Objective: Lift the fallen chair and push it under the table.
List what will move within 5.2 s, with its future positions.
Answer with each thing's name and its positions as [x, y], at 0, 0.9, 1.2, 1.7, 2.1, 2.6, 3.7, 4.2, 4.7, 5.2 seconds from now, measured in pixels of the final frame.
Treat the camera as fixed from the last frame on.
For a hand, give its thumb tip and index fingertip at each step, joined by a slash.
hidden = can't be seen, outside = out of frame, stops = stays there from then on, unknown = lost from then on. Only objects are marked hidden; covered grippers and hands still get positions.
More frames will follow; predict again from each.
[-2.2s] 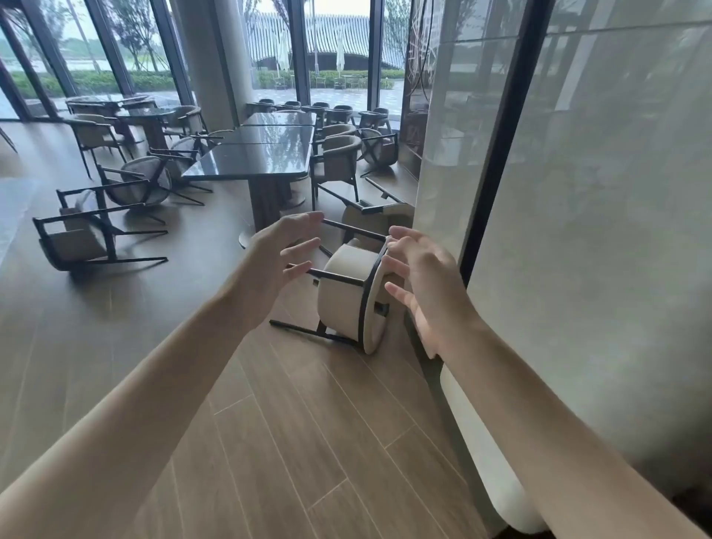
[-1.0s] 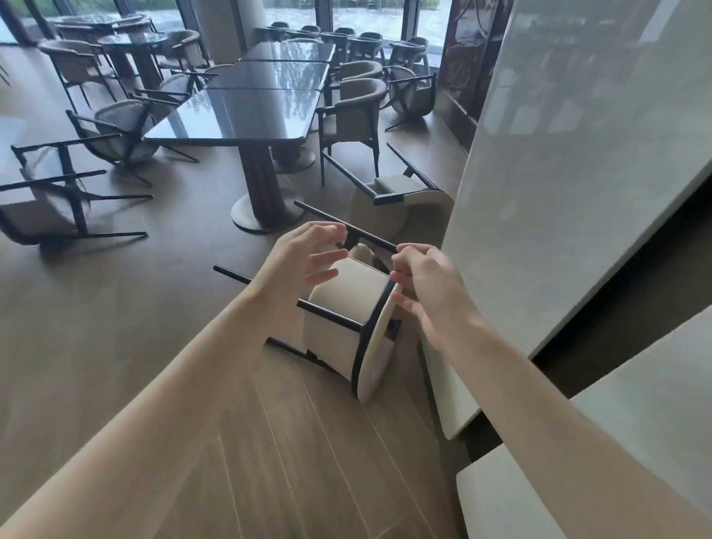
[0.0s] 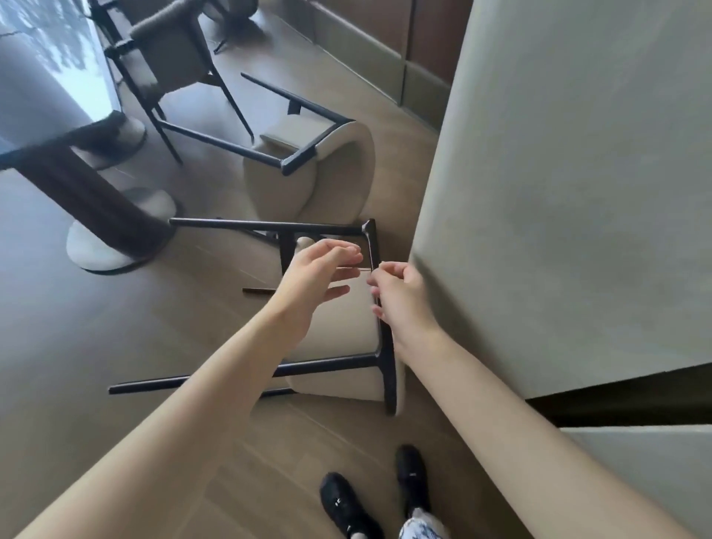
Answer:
beige armchair with black frame: [332, 328] [326, 312] [322, 315] [315, 309] [317, 302] [315, 295] [234, 316] [185, 309] [139, 301] [128, 302]
left hand: [350, 249]/[360, 250] [385, 296]/[389, 297] [383, 310]/[389, 305] [395, 322]/[406, 318] [393, 320]/[397, 321] [378, 327]/[384, 321] [153, 289]/[192, 263] unknown
right hand: [369, 273]/[373, 265] [374, 313]/[394, 310] [377, 321]/[400, 315] [377, 329]/[397, 319] [378, 327]/[380, 329] [366, 330]/[372, 329] [144, 286]/[177, 266] unknown

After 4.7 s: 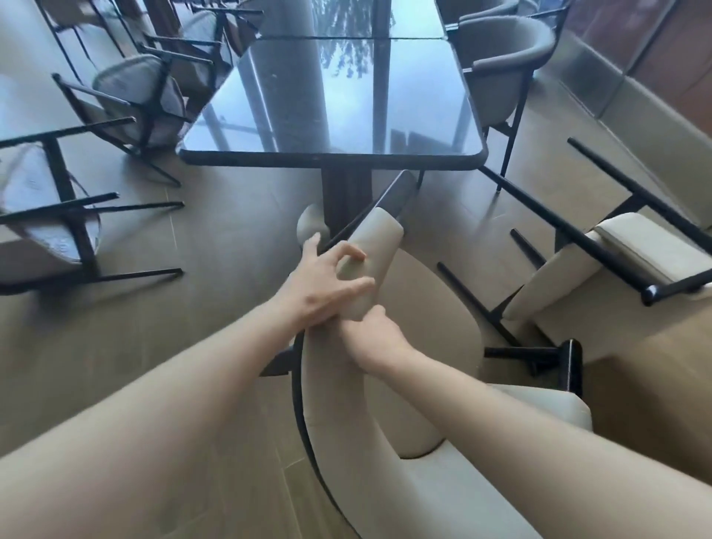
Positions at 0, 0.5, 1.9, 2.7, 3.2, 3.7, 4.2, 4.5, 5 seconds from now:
beige armchair with black frame: [406, 367] [373, 350] [287, 329] [283, 332] [278, 331] [263, 339] [271, 325] [281, 292] [295, 261]
left hand: [372, 285]/[370, 254] [296, 297]/[286, 228] [187, 307]/[178, 283] [189, 422]/[219, 360] [188, 413]/[224, 364] [202, 433]/[212, 378] [204, 409]/[250, 360] [225, 361]/[267, 312] [251, 302]/[279, 258]
right hand: [326, 318]/[351, 321] [300, 354]/[323, 363] [202, 394]/[236, 383] [244, 439]/[260, 374] [246, 435]/[265, 377] [270, 446]/[281, 383] [276, 417]/[286, 362] [293, 370]/[291, 312] [309, 316]/[301, 267]

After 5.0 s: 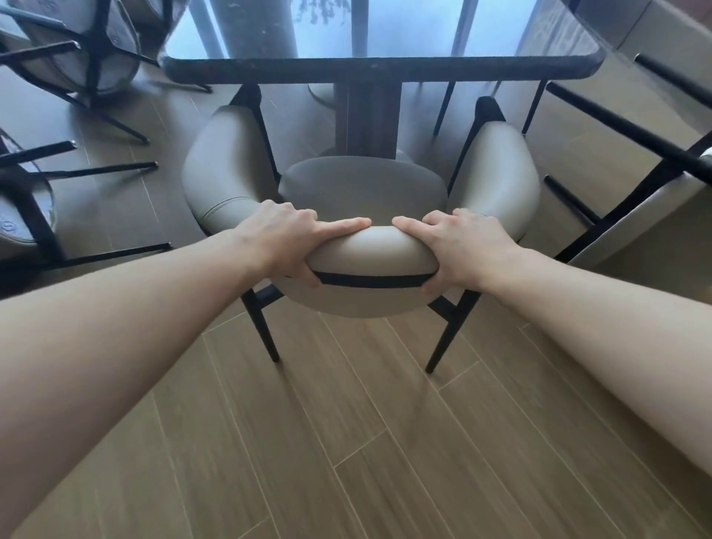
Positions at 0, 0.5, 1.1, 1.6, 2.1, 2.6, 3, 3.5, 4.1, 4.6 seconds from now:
beige armchair with black frame: [362, 217] [368, 192] [367, 184] [370, 180] [376, 190] stops
left hand: [329, 279]/[370, 207] [339, 240]/[374, 172] [350, 246]/[349, 184] [350, 238]/[348, 177] [321, 211]/[299, 147] unknown
right hand: [422, 292]/[398, 222] [439, 256]/[403, 198] [453, 234]/[427, 187] [449, 227]/[434, 177] [354, 184]/[365, 157] unknown

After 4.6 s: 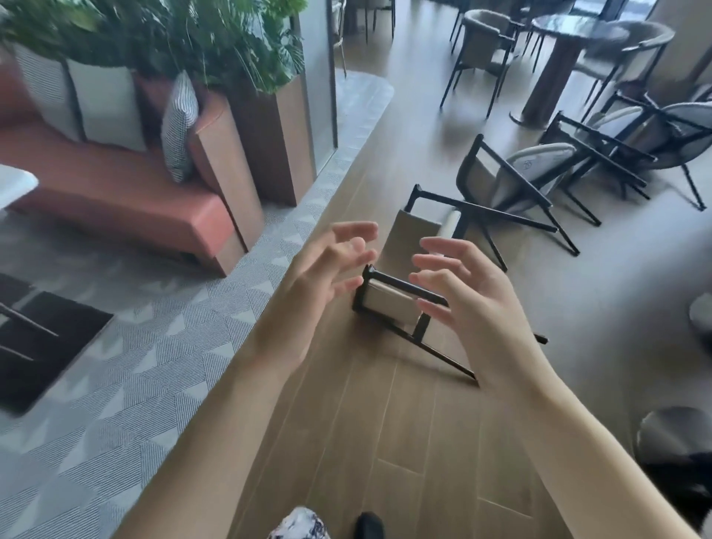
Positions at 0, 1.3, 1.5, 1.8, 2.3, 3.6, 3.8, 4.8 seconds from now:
beige armchair with black frame: [414, 261] [414, 261] [414, 261] [414, 261] [414, 261] [414, 261] [414, 261] [389, 296]
left hand: [361, 240]/[383, 226] [347, 43]/[353, 47] [378, 32]/[381, 34] [416, 54]/[417, 52] [428, 70]/[426, 68] [378, 221]/[374, 226] [377, 233]/[370, 240] [386, 265]/[382, 270]
right hand: [420, 266]/[415, 238] [356, 60]/[359, 52] [384, 48]/[387, 42] [415, 60]/[421, 60] [424, 71]/[429, 69] [370, 229]/[370, 229] [366, 242]/[365, 244] [373, 285]/[366, 294]

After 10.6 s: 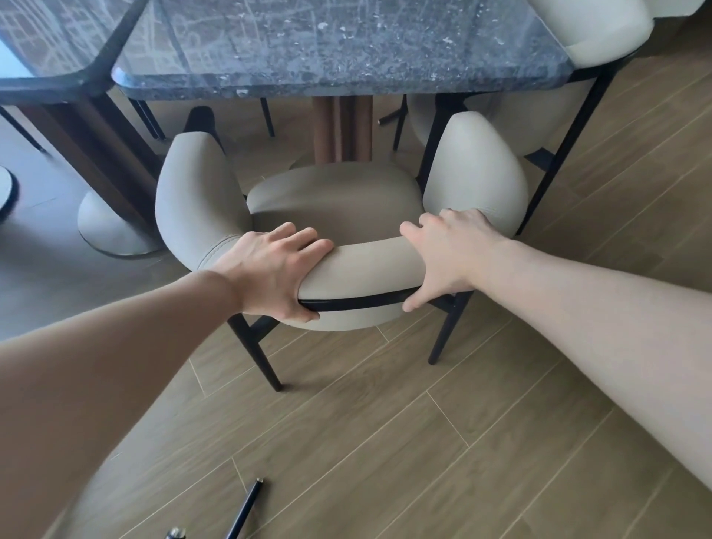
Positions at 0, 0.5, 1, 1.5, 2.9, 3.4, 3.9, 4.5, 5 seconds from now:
beige armchair with black frame: [339, 222] [335, 225] [339, 223] [342, 228] [301, 248] stops
left hand: [314, 320]/[322, 251] [286, 323]/[298, 252] [286, 321]/[296, 255] [302, 321]/[313, 253] unknown
right hand: [403, 312]/[424, 244] [369, 322]/[398, 257] [373, 318]/[400, 256] [391, 317]/[414, 251] unknown

